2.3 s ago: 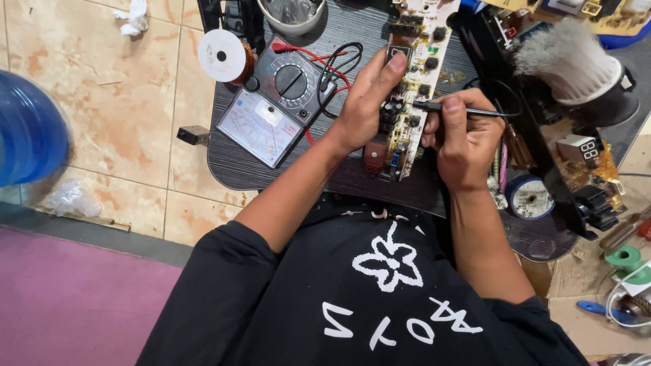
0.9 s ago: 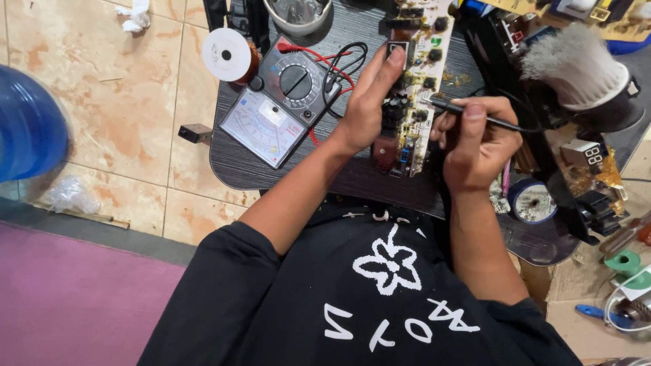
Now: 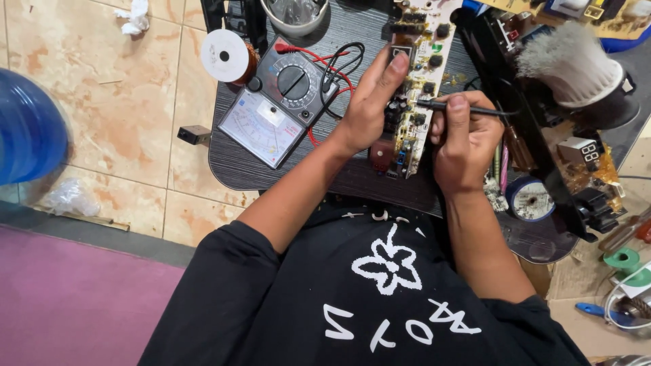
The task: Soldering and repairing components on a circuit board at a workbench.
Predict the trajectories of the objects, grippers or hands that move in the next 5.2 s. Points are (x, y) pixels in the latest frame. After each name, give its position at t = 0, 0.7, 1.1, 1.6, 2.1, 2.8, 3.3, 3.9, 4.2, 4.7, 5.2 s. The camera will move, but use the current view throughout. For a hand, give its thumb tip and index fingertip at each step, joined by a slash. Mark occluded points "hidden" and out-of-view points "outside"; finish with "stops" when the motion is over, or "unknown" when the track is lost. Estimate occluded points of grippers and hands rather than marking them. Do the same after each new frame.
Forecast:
black soldering iron: (458, 109) (457, 106) (479, 112) (466, 121) (453, 123) (454, 127) stops
left hand: (403, 58)/(423, 34) (402, 55)/(420, 28) (387, 57)/(376, 40) (396, 63)/(411, 29) (384, 57)/(382, 40) (387, 56)/(419, 40) (392, 55)/(422, 36) (391, 54)/(418, 34) (395, 58)/(422, 44) (389, 55)/(413, 36) (391, 57)/(405, 34)
right hand: (456, 96)/(440, 110) (458, 96)/(438, 105) (488, 101)/(467, 112) (462, 110)/(448, 109) (446, 111)/(437, 108) (451, 120)/(440, 109) (444, 120)/(436, 109) (439, 118)/(433, 110) (435, 116)/(433, 108) (450, 117)/(438, 111) (440, 118)/(435, 108)

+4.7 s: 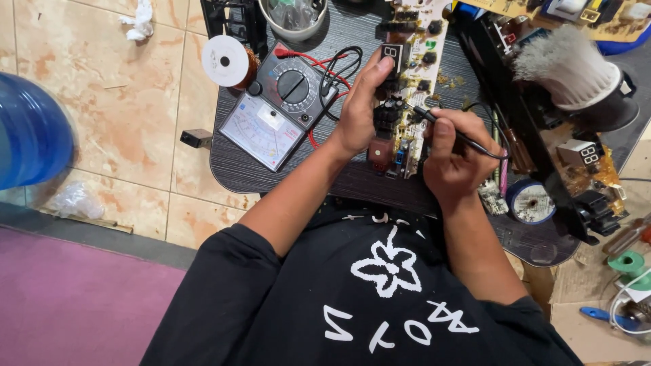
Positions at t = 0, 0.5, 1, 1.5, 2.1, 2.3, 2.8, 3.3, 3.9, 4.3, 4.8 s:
black soldering iron: (451, 130) (448, 131) (441, 134) (436, 137) (443, 133) (446, 134) (445, 134) (439, 134) (443, 134) (437, 134) (452, 129)
left hand: (388, 60)/(412, 41) (389, 62)/(404, 39) (390, 60)/(414, 39) (390, 59)/(410, 38) (389, 60)/(412, 37) (389, 60)/(410, 32) (389, 60)/(410, 37) (394, 60)/(416, 41) (389, 63)/(395, 35) (400, 65)/(412, 34) (404, 69)/(420, 41)
right hand: (448, 121)/(436, 114) (438, 122)/(433, 111) (430, 122)/(430, 111) (425, 123)/(427, 113) (434, 125)/(438, 112) (439, 125)/(436, 116) (438, 123)/(433, 116) (427, 123)/(429, 112) (434, 127)/(433, 115) (425, 124)/(430, 112) (443, 122)/(442, 109)

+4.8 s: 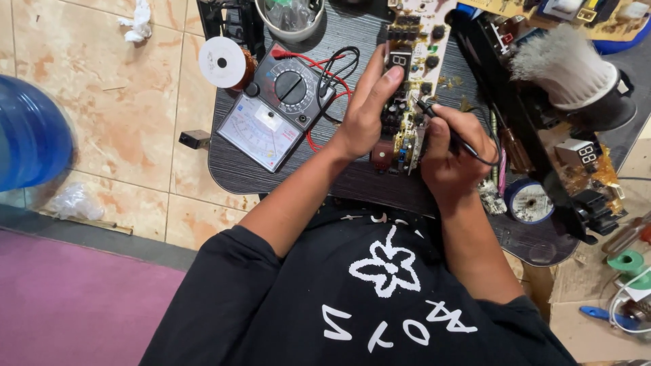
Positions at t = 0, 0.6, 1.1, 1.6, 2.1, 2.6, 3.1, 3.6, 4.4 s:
black soldering iron: (449, 129) (455, 132) (457, 131) (458, 130) (458, 130) (444, 137) (436, 134) (435, 136) (454, 134)
left hand: (400, 69)/(416, 41) (403, 71)/(419, 43) (405, 70)/(420, 41) (408, 70)/(423, 41) (406, 72)/(422, 40) (408, 72)/(418, 43) (406, 74)/(387, 43) (397, 64)/(413, 36) (389, 68)/(385, 43)
right hand: (440, 122)/(439, 109) (450, 119)/(441, 114) (452, 121)/(444, 114) (453, 118)/(442, 115) (455, 118)/(442, 115) (434, 121)/(433, 122) (426, 121)/(427, 118) (423, 125)/(426, 116) (447, 122)/(439, 117)

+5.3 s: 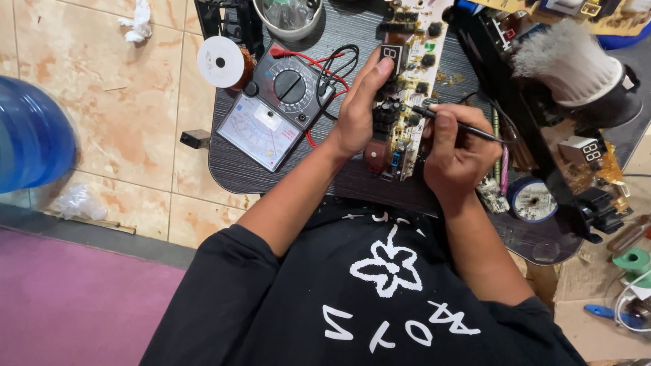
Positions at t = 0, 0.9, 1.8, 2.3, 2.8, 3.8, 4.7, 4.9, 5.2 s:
black soldering iron: (454, 123) (463, 115) (463, 112) (461, 114) (463, 125) (461, 114) stops
left hand: (382, 67)/(383, 44) (397, 68)/(400, 47) (399, 70)/(394, 47) (399, 69)/(401, 44) (396, 70)/(393, 44) (394, 66)/(391, 45) (398, 68)/(402, 43) (397, 68)/(392, 48) (399, 66)/(412, 43)
right hand: (446, 112)/(436, 109) (452, 100)/(445, 115) (452, 98)/(445, 118) (450, 101)/(445, 120) (456, 113)/(447, 117) (452, 102)/(442, 112) stops

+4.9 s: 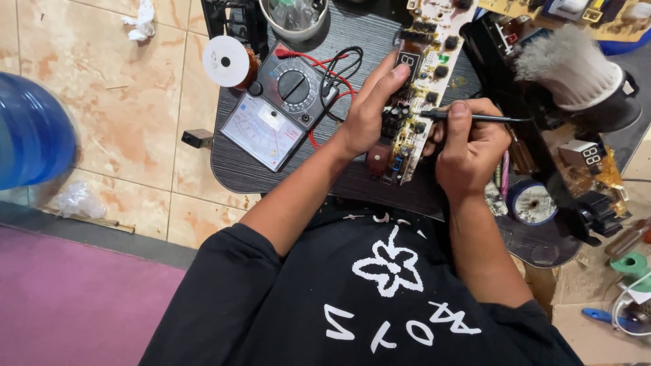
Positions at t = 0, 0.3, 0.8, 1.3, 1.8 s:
black soldering iron: (464, 116) (463, 119) (461, 130) (466, 120) (466, 118)
left hand: (400, 70)/(395, 50) (402, 68)/(414, 46) (400, 69)/(402, 43) (400, 72)/(397, 52) (400, 70)/(402, 48)
right hand: (457, 103)/(445, 118) (455, 105)/(446, 119) (455, 117)/(446, 120) (458, 106)/(447, 117) (459, 104)/(445, 116)

